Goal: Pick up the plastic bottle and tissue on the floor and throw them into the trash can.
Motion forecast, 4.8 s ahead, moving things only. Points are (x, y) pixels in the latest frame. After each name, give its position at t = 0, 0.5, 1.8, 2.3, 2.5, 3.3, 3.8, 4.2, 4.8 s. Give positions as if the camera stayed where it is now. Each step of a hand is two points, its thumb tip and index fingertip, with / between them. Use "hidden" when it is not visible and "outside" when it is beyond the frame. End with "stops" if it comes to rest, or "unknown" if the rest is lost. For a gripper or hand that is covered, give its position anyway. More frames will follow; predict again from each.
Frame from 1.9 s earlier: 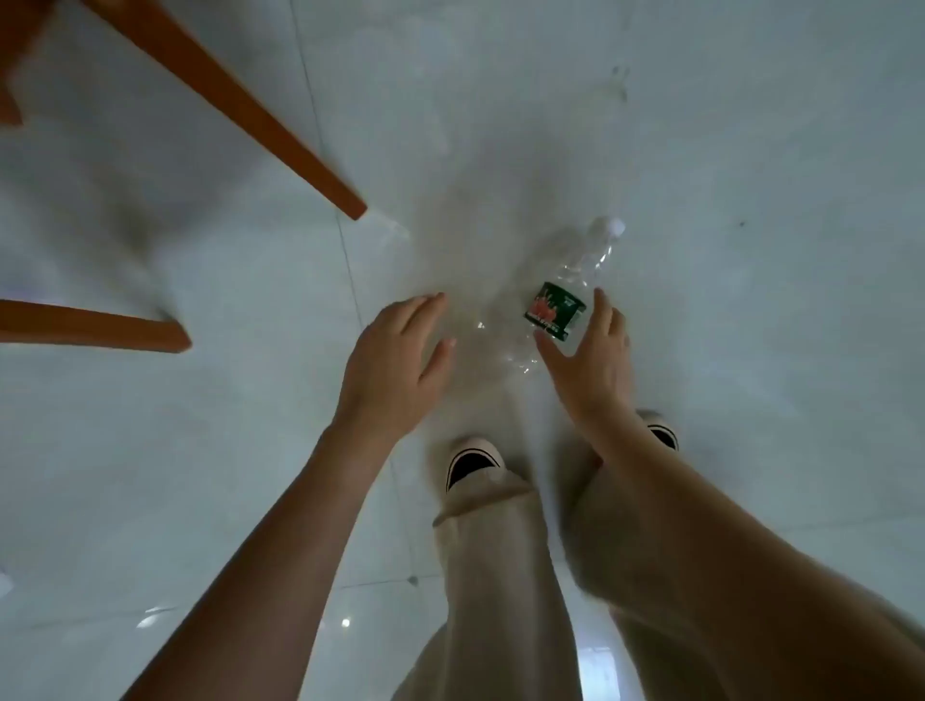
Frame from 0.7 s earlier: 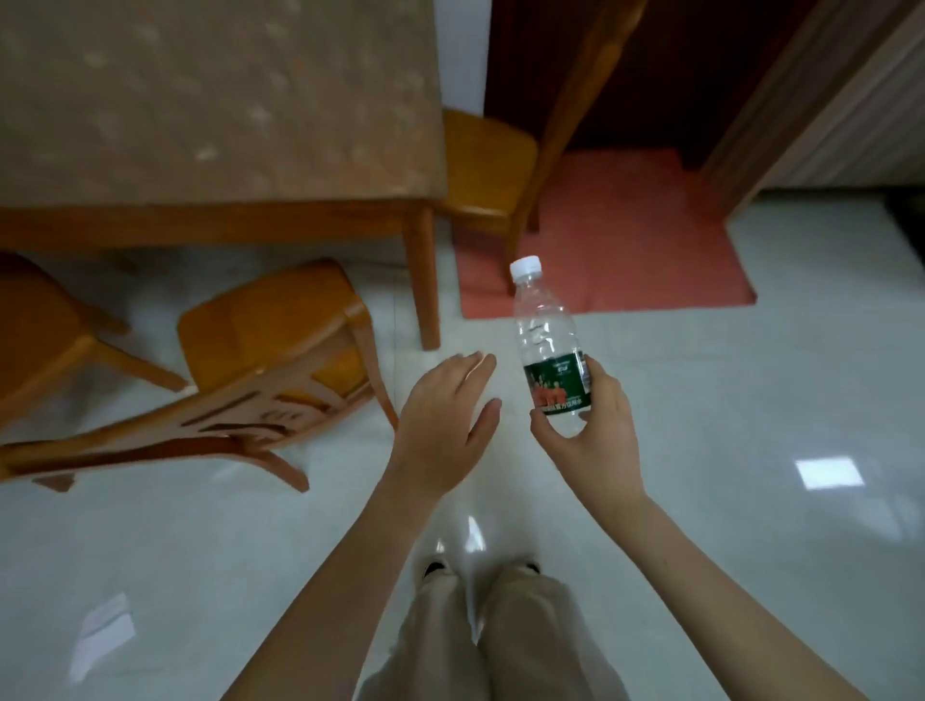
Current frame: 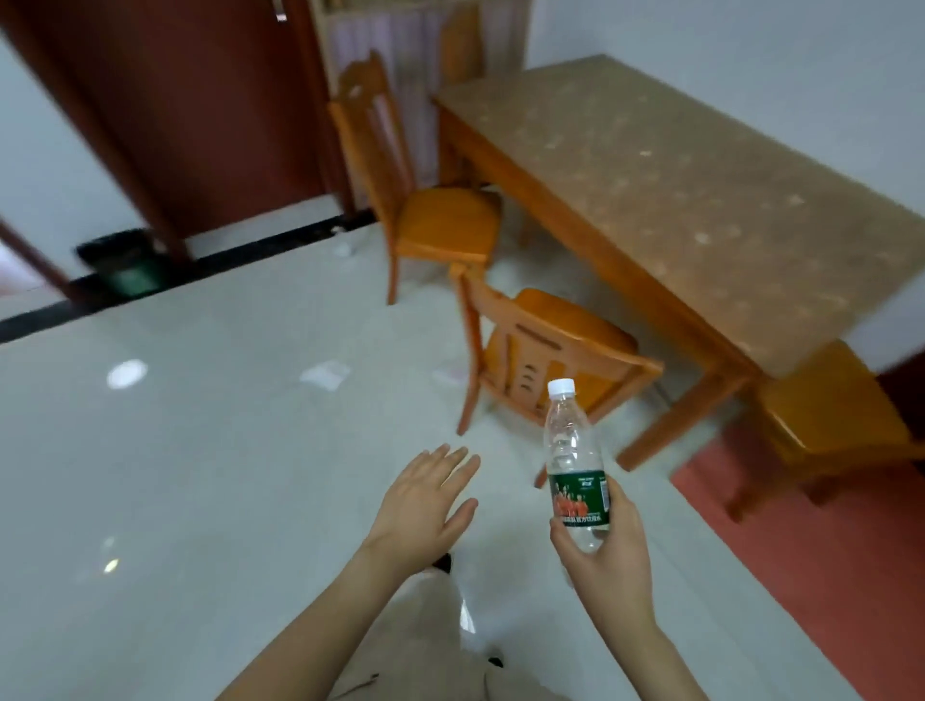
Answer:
clear plastic bottle with green label: (575, 474) (410, 437) (303, 218) (342, 301) (350, 335) (325, 288) (249, 143) (202, 162) (35, 163)
white tissue: (325, 376) (325, 376) (325, 376) (325, 376) (325, 376) (293, 314) (188, 149) (136, 193) outside
left hand: (472, 495)/(474, 452) (257, 501)/(253, 465) (228, 241)/(227, 235) (298, 321)/(295, 314) (318, 358)/(314, 348) (287, 309)/(289, 308) (175, 150)/(175, 144) (117, 196)/(118, 187) outside
right hand: (553, 524)/(580, 479) (395, 489)/(419, 441) (292, 234)/(313, 219) (332, 311)/(347, 302) (342, 346)/(355, 335) (315, 296)/(331, 292) (241, 161)/(257, 148) (202, 185)/(209, 165) (33, 184)/(45, 168)

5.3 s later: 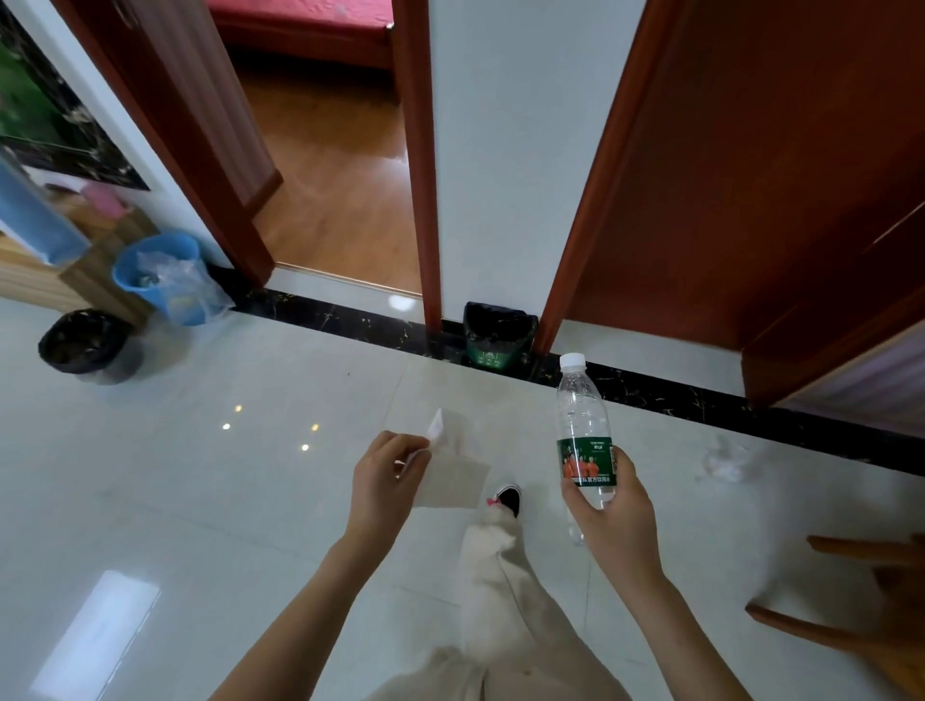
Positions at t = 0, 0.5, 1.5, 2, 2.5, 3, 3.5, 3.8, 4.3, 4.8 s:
clear plastic bottle with green label: (584, 442) (563, 229) (515, 293) (511, 320) (503, 313) (492, 315) (495, 307) (495, 307) hidden hidden
white tissue: (448, 465) (475, 259) (489, 308) (492, 323) (484, 323) (484, 323) (484, 323) (484, 323) hidden hidden
left hand: (423, 456)/(430, 452) (456, 256)/(461, 251) (473, 303)/(474, 301) (480, 318)/(481, 317) (472, 322)/(471, 312) (467, 332)/(466, 322) (473, 317)/(470, 307) (483, 263)/(480, 254) (510, 162)/(515, 154) (597, 236)/(607, 237)
right hand: (565, 482)/(586, 455) (553, 272)/(565, 257) (509, 314)/(520, 307) (507, 341)/(517, 332) (505, 336)/(513, 319) (500, 334)/(502, 315) (500, 320)/(510, 308) (517, 273)/(530, 265) (565, 188)/(587, 186) (662, 315)/(689, 317)

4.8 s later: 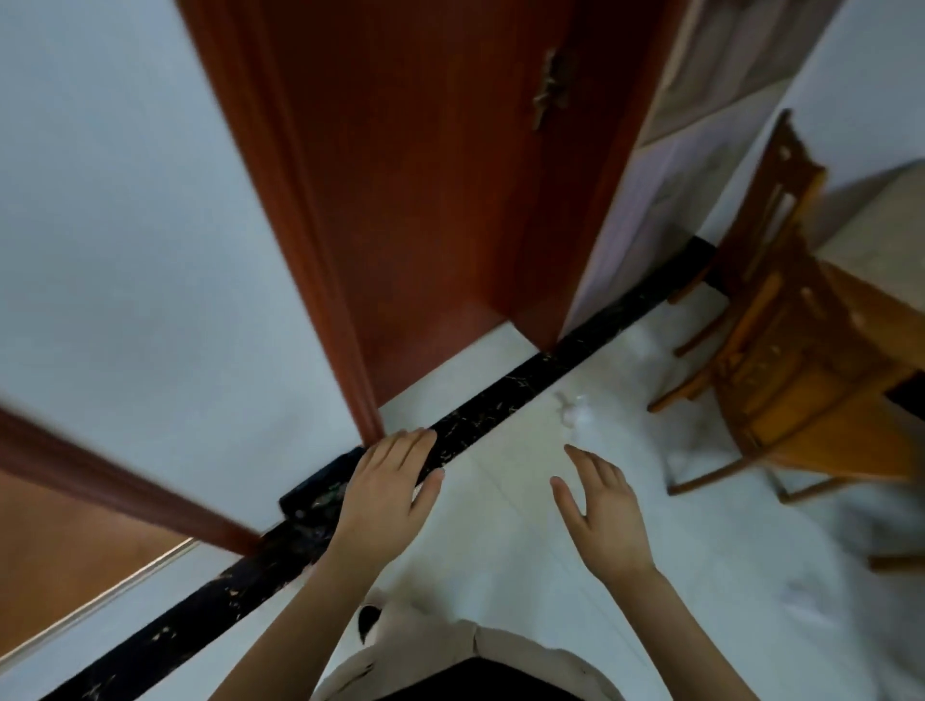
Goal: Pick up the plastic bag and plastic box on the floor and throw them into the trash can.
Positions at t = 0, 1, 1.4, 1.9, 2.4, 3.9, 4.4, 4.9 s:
crumpled clear plastic bag: (575, 413) (575, 413) (575, 413) (575, 413) (580, 428) (801, 396) outside outside
left hand: (438, 466)/(434, 438) (677, 369)/(673, 357) (638, 329)/(635, 318) (591, 404)/(590, 389) (577, 428)/(583, 419) (810, 399)/(829, 387) outside outside
right hand: (558, 479)/(568, 448) (771, 441)/(789, 434) (705, 364)/(715, 362) (620, 415)/(626, 409) (606, 433)/(610, 428) (903, 544)/outside outside outside

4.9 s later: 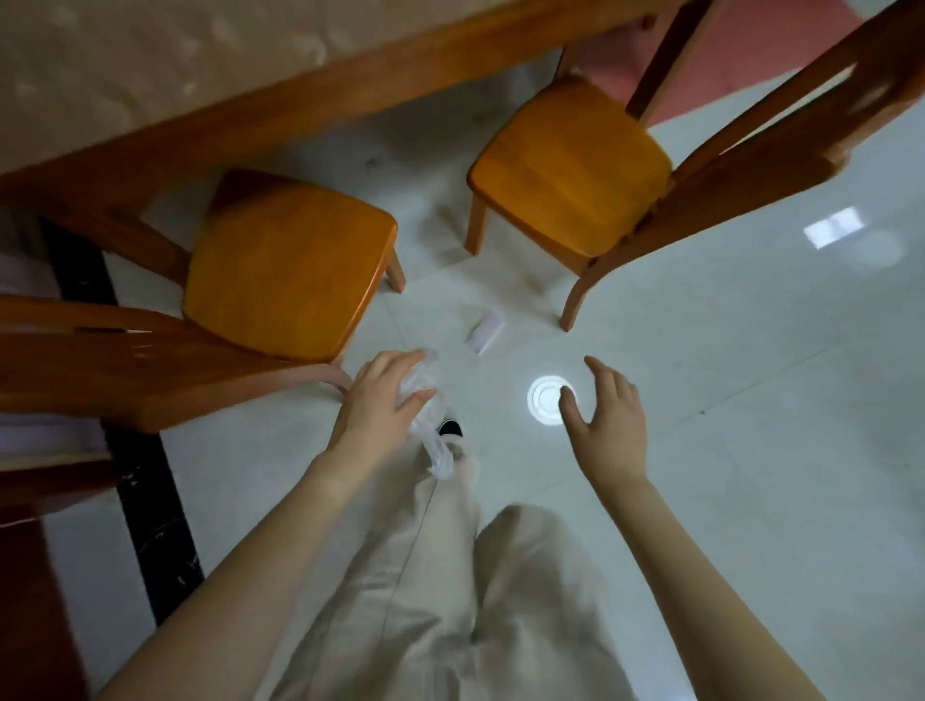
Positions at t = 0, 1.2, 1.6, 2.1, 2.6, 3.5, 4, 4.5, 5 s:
crumpled clear plastic bag: (423, 395) (443, 339) (446, 339) (427, 234) (298, 137) outside outside outside outside
small translucent plastic box: (486, 331) (480, 336) (485, 333) (502, 219) (507, 120) (398, 424) outside outside outside
left hand: (429, 388)/(421, 352) (443, 342)/(436, 331) (446, 344)/(439, 333) (430, 258)/(420, 229) (323, 170)/(287, 126) (353, 643)/(275, 660) outside outside outside
right hand: (568, 390)/(590, 361) (474, 335)/(476, 323) (484, 337)/(487, 322) (504, 222)/(511, 203) (512, 134)/(522, 88) (416, 438)/(376, 407) outside outside outside

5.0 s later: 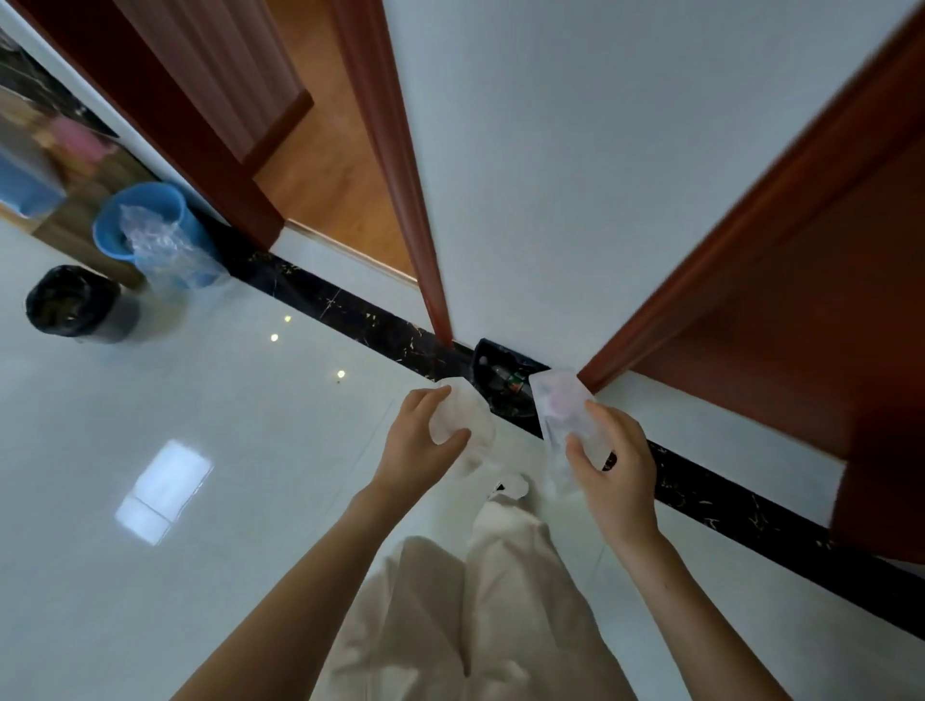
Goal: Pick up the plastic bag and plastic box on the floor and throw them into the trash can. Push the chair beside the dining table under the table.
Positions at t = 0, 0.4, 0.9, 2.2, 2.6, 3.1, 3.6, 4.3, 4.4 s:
crumpled clear plastic bag: (461, 416) (480, 348) (496, 361) (489, 365) (489, 365) hidden hidden hidden hidden
small translucent plastic box: (569, 422) (539, 377) (535, 385) (508, 376) (516, 380) (516, 380) (516, 380) hidden hidden
left hand: (465, 428)/(449, 387) (483, 376)/(470, 352) (500, 376)/(493, 359) (480, 386)/(478, 367) (484, 361)/(485, 337) (479, 400)/(491, 352) outside/(646, 640) outside outside
right hand: (570, 438)/(586, 405) (540, 385)/(553, 367) (534, 392)/(544, 380) (511, 390)/(514, 372) (530, 369)/(543, 351) (562, 426)/(591, 405) outside outside outside

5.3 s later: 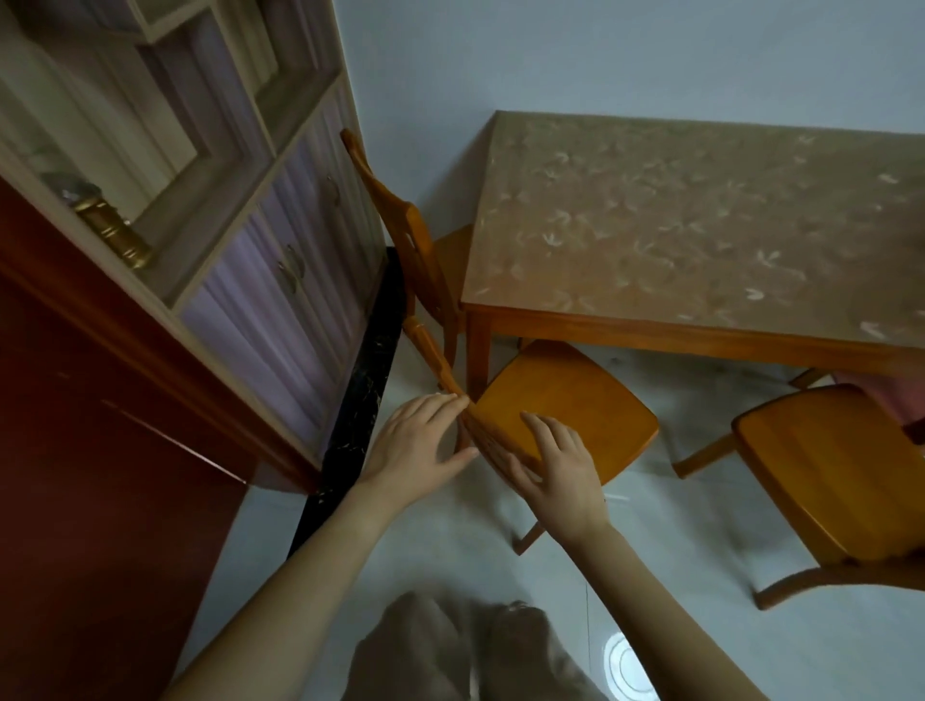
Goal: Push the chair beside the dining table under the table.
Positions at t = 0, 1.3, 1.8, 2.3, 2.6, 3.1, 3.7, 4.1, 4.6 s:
wooden dining chair: (538, 419) (548, 434) (558, 443) (572, 442) (578, 440) (588, 434) (589, 434) (589, 427) (592, 413)
left hand: (477, 445)/(465, 396) (472, 415)/(465, 396) (521, 456)/(506, 436) (587, 488)/(565, 467) (624, 495)/(598, 473) (688, 492)/(652, 476) (667, 487)/(626, 469) (667, 459)/(626, 445) (674, 415)/(633, 406)
right hand: (508, 451)/(525, 414) (497, 438)/(515, 447) (554, 477)/(570, 477) (632, 508)/(635, 497) (672, 511)/(671, 499) (723, 501)/(727, 490) (740, 495)/(745, 490) (731, 472)/(742, 465) (735, 424)/(743, 426)

